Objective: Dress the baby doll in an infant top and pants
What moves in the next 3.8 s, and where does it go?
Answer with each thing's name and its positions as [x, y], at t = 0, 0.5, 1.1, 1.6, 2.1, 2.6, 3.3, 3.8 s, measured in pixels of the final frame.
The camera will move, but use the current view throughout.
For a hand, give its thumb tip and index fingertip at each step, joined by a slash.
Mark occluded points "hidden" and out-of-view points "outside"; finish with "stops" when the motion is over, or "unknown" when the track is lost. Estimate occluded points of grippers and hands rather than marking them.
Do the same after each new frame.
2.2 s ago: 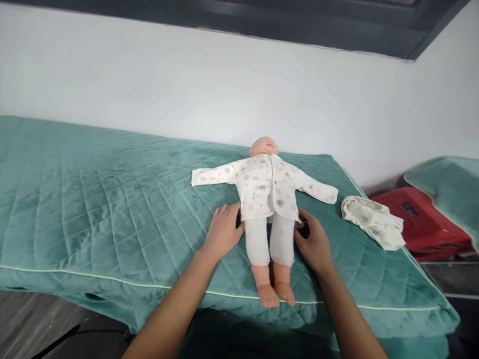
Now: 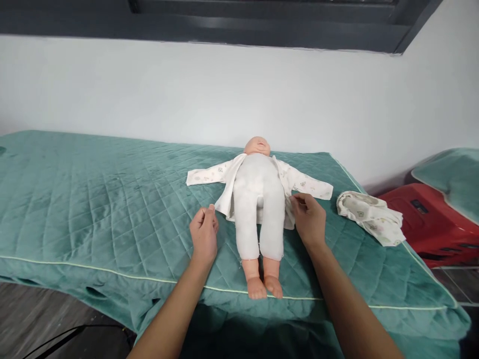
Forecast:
white printed infant top: [287, 179] [293, 187] [293, 188] [305, 195] stops
white printed infant pants: [371, 216] [371, 216] [377, 223] [338, 263] hidden hidden hidden [248, 298]
left hand: [213, 205]/[209, 225] [217, 205]/[212, 225] [225, 210]/[217, 229] [326, 228]/[325, 170] unknown
right hand: [292, 197]/[290, 198] [304, 197]/[298, 198] [355, 212]/[371, 211] [311, 240]/[323, 214] unknown

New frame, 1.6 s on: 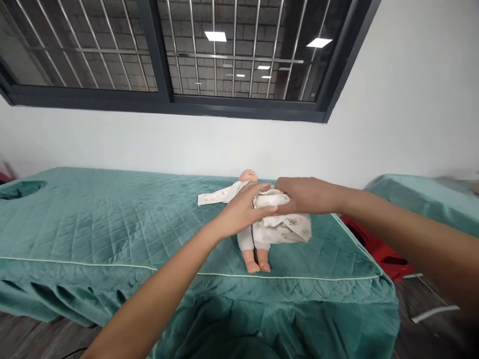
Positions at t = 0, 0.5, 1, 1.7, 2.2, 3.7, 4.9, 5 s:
white printed infant pants: [281, 219] [257, 189] [252, 203] [243, 205] [247, 221] [239, 217] [254, 280] [253, 278]
left hand: [274, 205]/[273, 185] [244, 167]/[237, 148] [232, 143]/[243, 134] [227, 135]/[229, 145] [260, 218]/[249, 221] [247, 197]/[251, 193] [262, 257]/[262, 252] [265, 256]/[265, 252]
right hand: [271, 212]/[277, 204] [243, 175]/[250, 169] [264, 106]/[267, 127] [259, 143]/[268, 156] [266, 161]/[261, 175] [245, 216]/[238, 213] unknown

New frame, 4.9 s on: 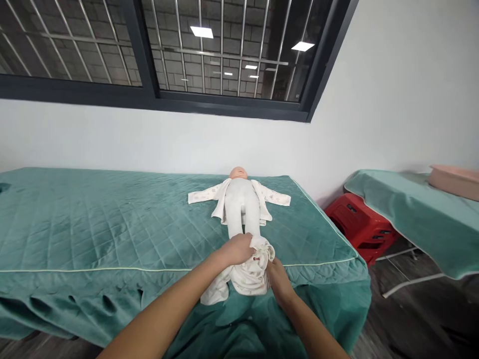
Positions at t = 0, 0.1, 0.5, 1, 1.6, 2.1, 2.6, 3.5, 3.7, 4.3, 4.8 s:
baby doll: [242, 206] [242, 206] [242, 200] [242, 196] [243, 195] stops
white printed infant top: [261, 197] [261, 197] [261, 197] [261, 197] [261, 197] [261, 197] [261, 197] [257, 183] stops
white printed infant pants: [245, 271] [244, 269] [241, 249] [237, 237] [235, 233] [239, 228] [244, 221] [244, 221] [244, 221] [243, 220] [246, 214]
left hand: [253, 250]/[253, 244] [255, 248]/[256, 244] [253, 237]/[259, 224] [247, 213]/[251, 210] [239, 222]/[239, 216] [233, 221]/[234, 215] [211, 209]/[207, 210] [229, 193]/[227, 194] [229, 191]/[227, 193] [232, 225]/[230, 231] [236, 205]/[234, 214]

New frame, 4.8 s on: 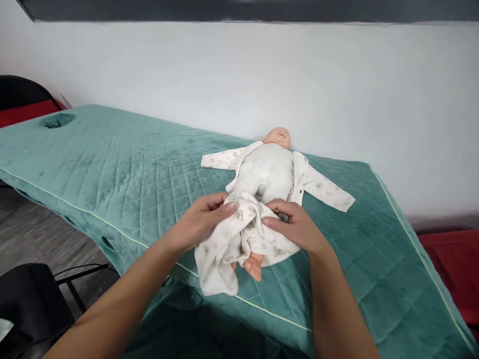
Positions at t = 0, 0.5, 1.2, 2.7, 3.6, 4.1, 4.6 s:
white printed infant pants: [239, 234] [248, 233] [241, 234] [239, 231] [227, 225] [233, 219] [231, 218]
left hand: [237, 200]/[234, 211] [260, 209]/[251, 211] [257, 197]/[252, 203] [234, 215]/[248, 206] unknown
right hand: [262, 217]/[265, 219] [277, 198]/[278, 194] [256, 218]/[255, 215] [247, 204]/[243, 204] [236, 226]/[230, 215] [245, 204]/[238, 198] [241, 221]/[235, 211]

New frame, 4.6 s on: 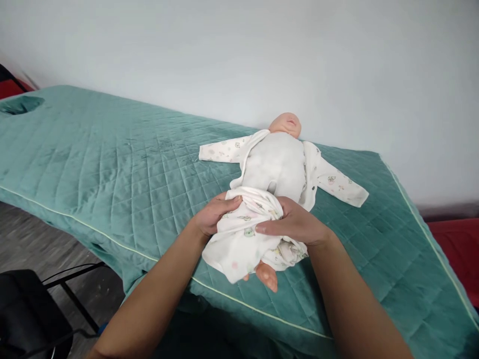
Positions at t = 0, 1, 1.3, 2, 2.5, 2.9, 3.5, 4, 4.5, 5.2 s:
white printed infant pants: [249, 234] [261, 268] [266, 281] [249, 268] [247, 248] [245, 238] [246, 240] [253, 235] [252, 230] [263, 233]
left hand: [244, 198]/[250, 201] [254, 257]/[254, 231] [255, 294]/[254, 258] [231, 258]/[236, 251] [226, 229]/[224, 224] [229, 207]/[226, 203] [234, 219]/[235, 209] [234, 231]/[234, 212] [231, 212]/[231, 201] [235, 161]/[232, 163]
right hand: [256, 230]/[246, 216] [254, 237]/[255, 232] [261, 247]/[258, 250] [245, 250]/[252, 249] [249, 249]/[239, 234] [250, 236]/[238, 222] [258, 234]/[248, 223] [260, 219]/[257, 213] [264, 217]/[262, 213] [307, 185]/[304, 189]

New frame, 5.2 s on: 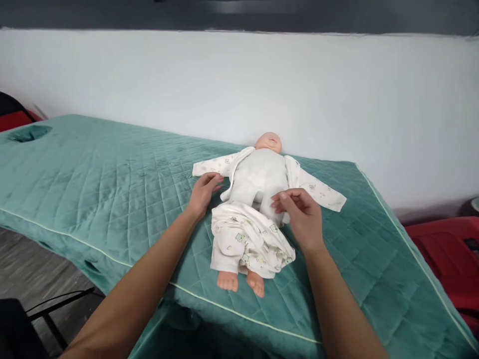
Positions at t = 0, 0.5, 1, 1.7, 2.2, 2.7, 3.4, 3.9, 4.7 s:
white printed infant top: [295, 176] [291, 177] [289, 179] [293, 187] stops
white printed infant pants: [249, 239] [249, 239] [249, 239] [249, 239] [249, 239] [249, 241] [241, 255] [242, 253] [244, 241]
left hand: [222, 175]/[221, 178] [232, 168]/[232, 169] [210, 169]/[204, 170] [210, 171]/[212, 169] [230, 192]/[231, 194] [238, 202]/[239, 203] [237, 223]/[223, 232] [231, 236]/[230, 235] [233, 202]/[227, 209]
right hand: [282, 193]/[281, 197] [289, 189]/[295, 189] [299, 189]/[303, 192] [322, 193]/[323, 191] [287, 201]/[289, 212] [286, 196]/[286, 205] [239, 244]/[253, 239] [246, 227]/[255, 230] [256, 225]/[256, 213]

